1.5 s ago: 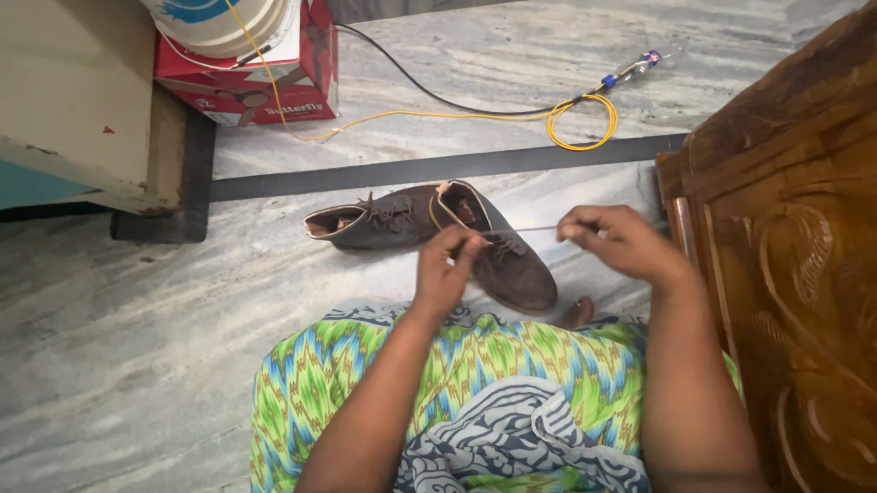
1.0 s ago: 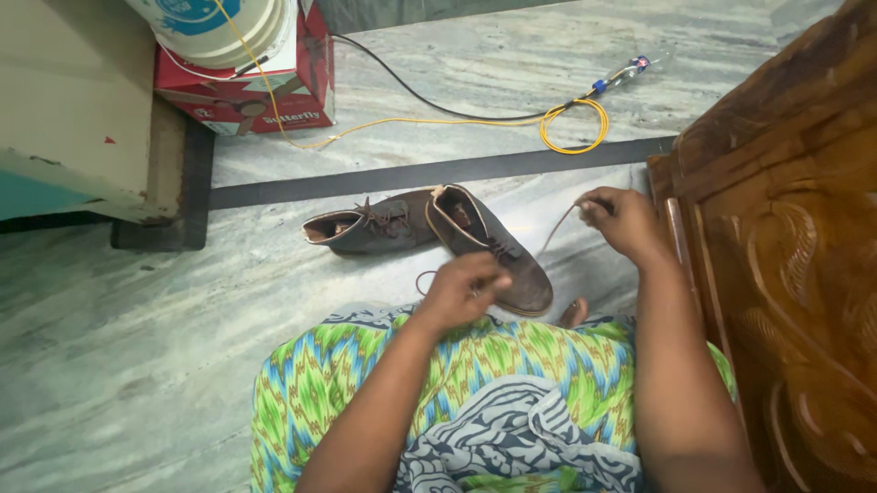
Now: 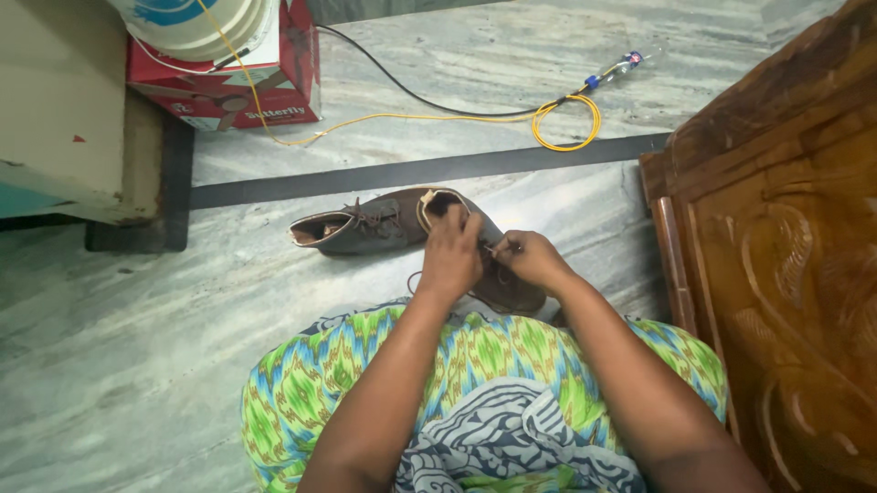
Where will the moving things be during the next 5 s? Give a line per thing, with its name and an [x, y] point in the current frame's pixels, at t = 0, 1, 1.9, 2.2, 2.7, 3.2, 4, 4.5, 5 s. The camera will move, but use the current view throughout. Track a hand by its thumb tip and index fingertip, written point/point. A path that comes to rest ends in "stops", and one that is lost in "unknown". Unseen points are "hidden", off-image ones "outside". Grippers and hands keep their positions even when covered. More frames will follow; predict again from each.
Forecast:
brown shoelace: [504, 253] [487, 258] [493, 254] [506, 238] [517, 214] [665, 252] [548, 270] [486, 251] [483, 252]
left hand: [476, 248]/[479, 221] [478, 240]/[480, 228] [480, 249]/[483, 227] [487, 246]/[482, 226] [492, 257]/[480, 224] [486, 267]/[475, 224] [486, 246]/[457, 246] [484, 262]/[459, 248] [472, 249]/[466, 246]
right hand: [498, 255]/[497, 257] [489, 251]/[480, 249] [494, 247]/[487, 245] [508, 230]/[503, 238] [560, 176]/[558, 179] outside [595, 243]/[599, 234] [488, 243]/[484, 239] [489, 240]/[483, 234]

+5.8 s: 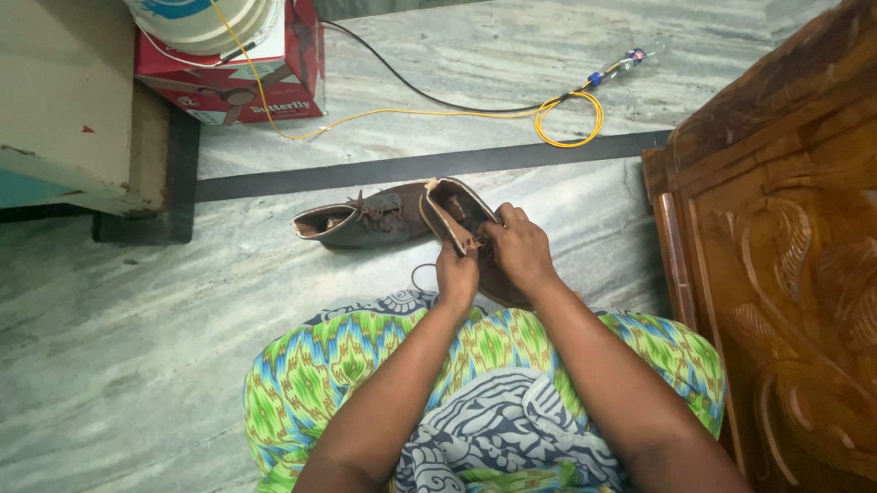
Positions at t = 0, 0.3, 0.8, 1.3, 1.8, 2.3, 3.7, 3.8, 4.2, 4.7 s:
brown shoelace: [484, 242] [481, 245] [479, 245] [446, 249] [338, 255] [368, 296] [484, 261] [495, 259] [489, 248] [511, 255]
left hand: [473, 245]/[465, 237] [469, 248]/[471, 242] [474, 245]/[466, 246] [407, 244]/[418, 262] [176, 268]/[205, 290] [249, 252]/[258, 270] [495, 258]/[498, 256] [497, 258]/[510, 252] [484, 246]/[497, 228] [505, 262]/[500, 260]
right hand: [492, 239]/[483, 231] [493, 233]/[486, 228] [489, 236]/[483, 228] [504, 241]/[499, 224] [493, 251]/[498, 229] [500, 245]/[503, 234] [497, 226]/[499, 217] [497, 228]/[500, 217] [498, 249]/[487, 242] [518, 251]/[514, 260]

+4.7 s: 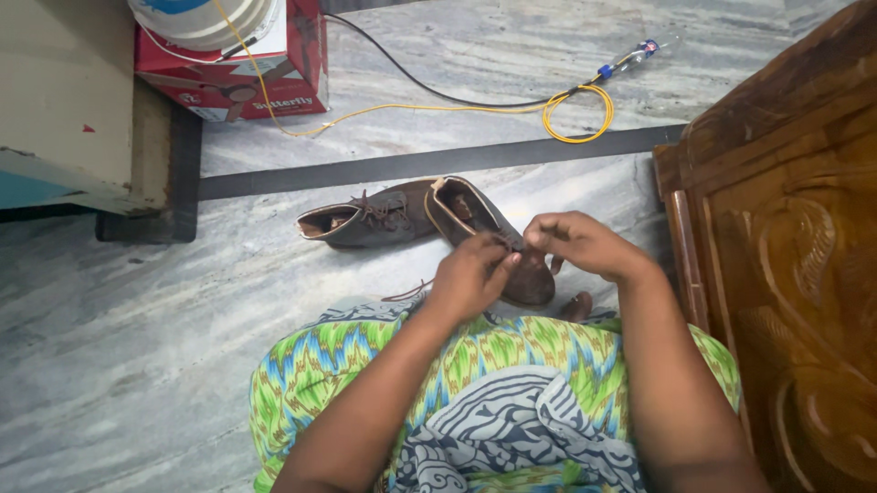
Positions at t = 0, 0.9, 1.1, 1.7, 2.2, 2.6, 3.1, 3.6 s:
brown shoelace: [519, 251] [511, 245] [512, 256] [501, 264] [504, 267] [505, 245] [507, 249] [498, 235]
left hand: [514, 258]/[508, 255] [514, 251]/[510, 234] [508, 243]/[510, 233] [496, 237]/[498, 227] [499, 240]/[504, 228] [492, 235]/[490, 229] [514, 252]/[519, 242] [494, 237]/[494, 227]
right hand: [527, 246]/[523, 255] [515, 237]/[510, 242] [505, 252]/[499, 252] [500, 244]/[492, 246] [504, 237]/[500, 242] [506, 219]/[512, 217] [502, 240]/[497, 207] [512, 222]/[505, 216]

